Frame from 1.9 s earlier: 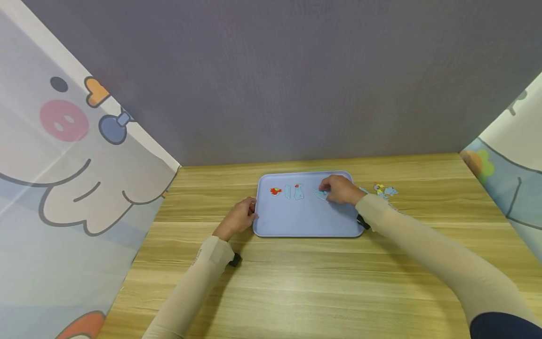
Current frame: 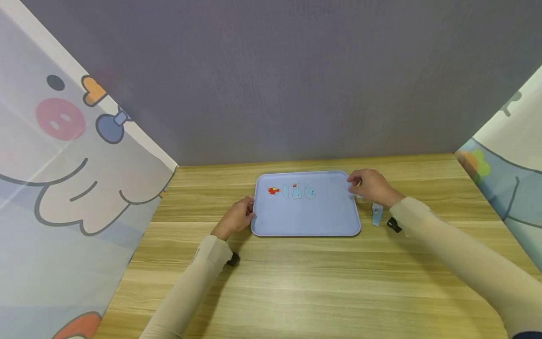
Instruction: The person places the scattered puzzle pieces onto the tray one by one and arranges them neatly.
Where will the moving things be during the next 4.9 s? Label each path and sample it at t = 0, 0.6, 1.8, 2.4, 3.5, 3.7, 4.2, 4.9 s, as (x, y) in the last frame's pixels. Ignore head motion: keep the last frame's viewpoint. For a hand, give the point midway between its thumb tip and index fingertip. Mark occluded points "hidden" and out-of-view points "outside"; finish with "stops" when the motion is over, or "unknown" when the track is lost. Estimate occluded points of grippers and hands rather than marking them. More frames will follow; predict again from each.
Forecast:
light blue triangular puzzle piece: (360, 196) (360, 196) (362, 194) (362, 194) (360, 187) (358, 183) (343, 186) (322, 190)
right hand: (353, 187) (374, 200) (372, 208) (364, 197) (363, 189) (361, 185) (340, 187) (326, 191)

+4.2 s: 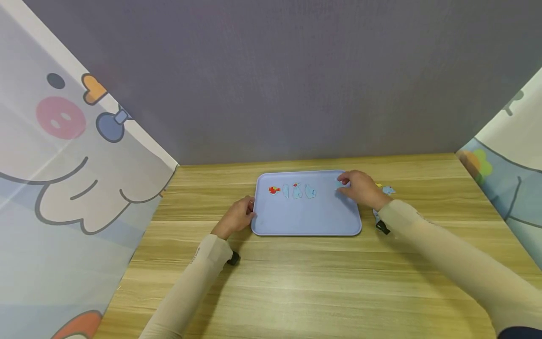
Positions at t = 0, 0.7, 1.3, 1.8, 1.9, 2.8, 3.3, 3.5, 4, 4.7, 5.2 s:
light blue triangular puzzle piece: (344, 186) (323, 189) stops
long blue puzzle piece with white tip: (377, 217) (377, 217) (377, 217) (377, 217) (377, 217) (377, 217) (378, 217) (378, 219) (376, 216) (356, 193) (347, 189)
right hand: (341, 186) (326, 190) (326, 190) (342, 188) (347, 188) (382, 208) (380, 221) (382, 225) (379, 220) (359, 198) (347, 192)

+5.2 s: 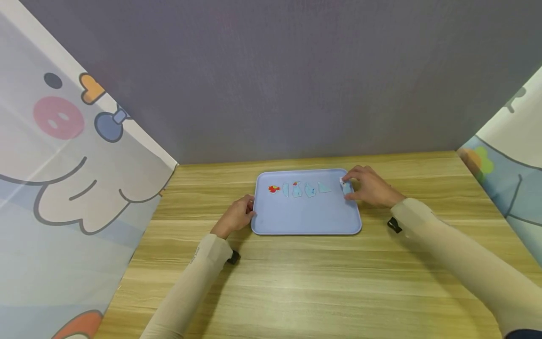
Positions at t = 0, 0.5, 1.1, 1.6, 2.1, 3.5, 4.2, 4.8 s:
blue and yellow puzzle piece: hidden hidden hidden hidden (379, 189) (369, 182) (337, 186) (307, 187)
right hand: (347, 191) (340, 189) (342, 188) (366, 184) (381, 190) (371, 187) (339, 194) (306, 195)

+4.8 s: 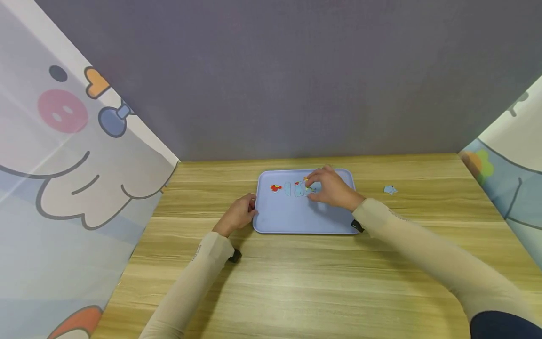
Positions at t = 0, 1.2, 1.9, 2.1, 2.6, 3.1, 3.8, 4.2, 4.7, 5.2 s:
blue and yellow puzzle piece: (309, 186) (277, 207) stops
right hand: (308, 194) (275, 213) (284, 204) (296, 199) (330, 192) (359, 189) (388, 191) (392, 190) (387, 189) (391, 193)

